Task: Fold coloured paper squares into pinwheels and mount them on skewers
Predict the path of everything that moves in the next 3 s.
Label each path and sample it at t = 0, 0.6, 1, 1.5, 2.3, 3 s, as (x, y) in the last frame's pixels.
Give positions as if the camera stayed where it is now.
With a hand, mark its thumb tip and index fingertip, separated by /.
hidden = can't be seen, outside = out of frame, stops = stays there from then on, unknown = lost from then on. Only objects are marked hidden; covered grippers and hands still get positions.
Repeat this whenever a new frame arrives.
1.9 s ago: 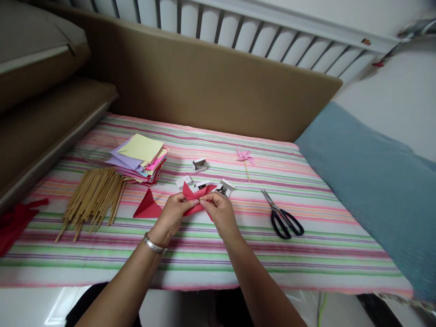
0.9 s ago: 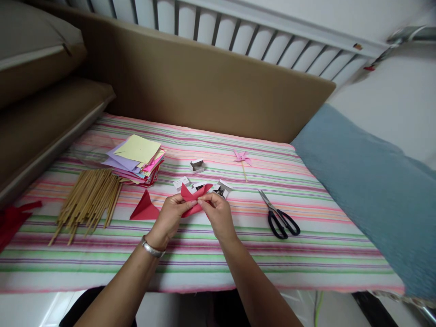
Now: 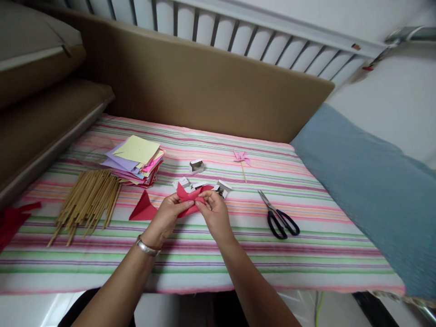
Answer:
red paper pinwheel: (191, 199) (178, 193) (185, 199) (180, 198) (181, 228) (172, 209)
left hand: (196, 201)/(196, 195) (183, 195)/(180, 197) (189, 200)/(186, 202) (184, 197)/(182, 198) (185, 228)/(178, 224) (175, 211)/(172, 209)
right hand: (197, 201)/(199, 197) (190, 205)/(201, 183) (190, 204)/(191, 207) (190, 204)/(190, 201) (234, 240)/(221, 236) (212, 211)/(207, 206)

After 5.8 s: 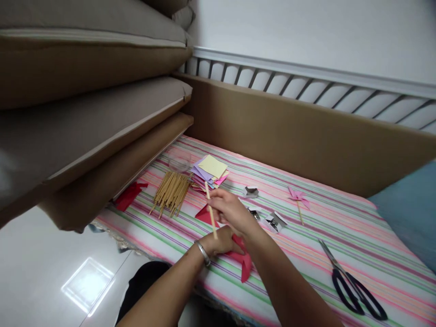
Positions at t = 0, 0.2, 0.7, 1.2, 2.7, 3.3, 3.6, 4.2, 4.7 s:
red paper pinwheel: (241, 257) (243, 244) (262, 243) (257, 239) (246, 233) (240, 218) (239, 218) (248, 231) (257, 236)
wooden skewer: (211, 211) (281, 231) (264, 237) (256, 235) (283, 236) (276, 249) (275, 250) (261, 229) (254, 229)
left hand: (248, 247)/(246, 238) (249, 249)/(245, 248) (262, 242)/(263, 241) (255, 235)/(257, 234) (248, 232)/(248, 231) (243, 220)/(238, 214) (242, 220)/(237, 214) (250, 232)/(247, 230) (256, 233)/(258, 234)
right hand: (207, 200)/(207, 199) (275, 220)/(273, 220) (265, 234)/(262, 234) (258, 242)/(256, 237) (288, 229)/(289, 226) (288, 260)/(275, 252) (274, 249)/(266, 247) (262, 230)/(257, 224) (255, 232)/(251, 231)

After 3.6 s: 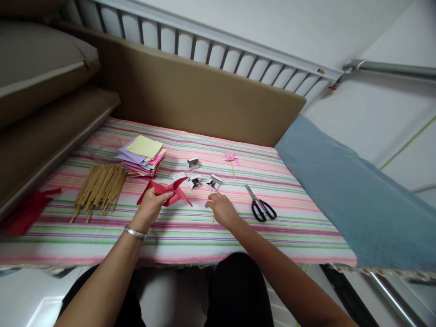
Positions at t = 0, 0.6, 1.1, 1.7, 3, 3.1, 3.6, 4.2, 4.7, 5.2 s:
red paper pinwheel: (172, 191) (179, 197) (189, 197) stops
wooden skewer: (213, 205) (193, 191) (188, 192) (186, 191) (185, 190) (185, 190) (185, 190) (183, 190) stops
left hand: (174, 192)/(171, 189) (181, 200)/(179, 199) (185, 199)/(187, 199) (182, 199)/(185, 198) (182, 199)/(185, 198) (181, 199)/(185, 198) (183, 198)/(185, 197) (182, 197)/(184, 197) stops
right hand: (212, 205)/(206, 206) (194, 194)/(192, 191) (187, 198)/(185, 199) stops

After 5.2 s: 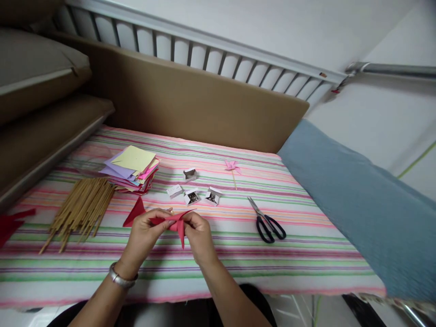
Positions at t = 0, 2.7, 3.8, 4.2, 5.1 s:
red paper pinwheel: (176, 222) (249, 170) stops
wooden skewer: (171, 212) (250, 180) stops
red folded paper triangle: (135, 213) (135, 213) (135, 213) (135, 213) (157, 228)
left hand: (173, 220)/(172, 219) (103, 312)/(116, 292) (106, 197)/(104, 197) (133, 208)/(134, 212) (150, 223)/(143, 229)
right hand: (178, 221)/(179, 222) (254, 189)/(251, 188) (172, 232)/(168, 232) (170, 236)/(165, 236) (170, 232)/(164, 222)

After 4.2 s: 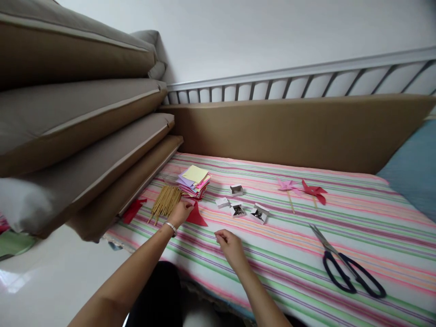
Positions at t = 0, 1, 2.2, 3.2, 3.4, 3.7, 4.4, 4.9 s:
red folded paper triangle: (196, 215) (209, 228) (193, 215) stops
yellow paper square: (195, 174) (195, 174) (198, 173) (237, 218) (241, 216) (232, 211) (217, 207) (213, 205)
left hand: (193, 208)/(194, 211) (203, 220)/(199, 224) (195, 181)/(197, 177) (220, 224)/(224, 214) (219, 208)/(224, 207) (221, 206)/(227, 207) (216, 206)/(216, 204) (213, 205)/(213, 203)
right hand: (218, 235)/(214, 235) (218, 233)/(214, 223) (220, 235)/(216, 226) (242, 219)/(241, 214) (247, 216)/(246, 211) (235, 209)/(235, 204) (228, 216)/(228, 202) (220, 221)/(216, 219)

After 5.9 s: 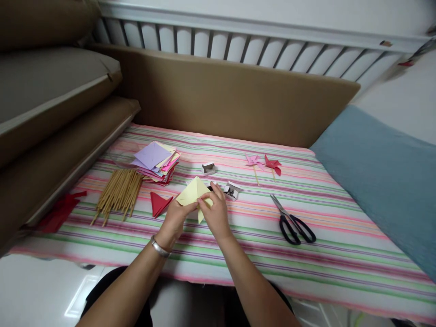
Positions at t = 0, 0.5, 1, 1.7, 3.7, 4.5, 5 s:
yellow paper square: (196, 195) (198, 205) (199, 204) (188, 194) (207, 219) (208, 216) (202, 204)
left hand: (201, 201)/(199, 192) (199, 208)/(194, 195) (200, 203)/(196, 194) (189, 195)/(188, 193) (200, 224)/(203, 222) (206, 217)/(205, 210) (204, 204)/(204, 201)
right hand: (201, 199)/(200, 199) (199, 205)/(209, 181) (201, 202)/(211, 182) (205, 203)/(203, 188) (207, 217)/(204, 194) (206, 216)/(204, 192) (202, 202)/(209, 186)

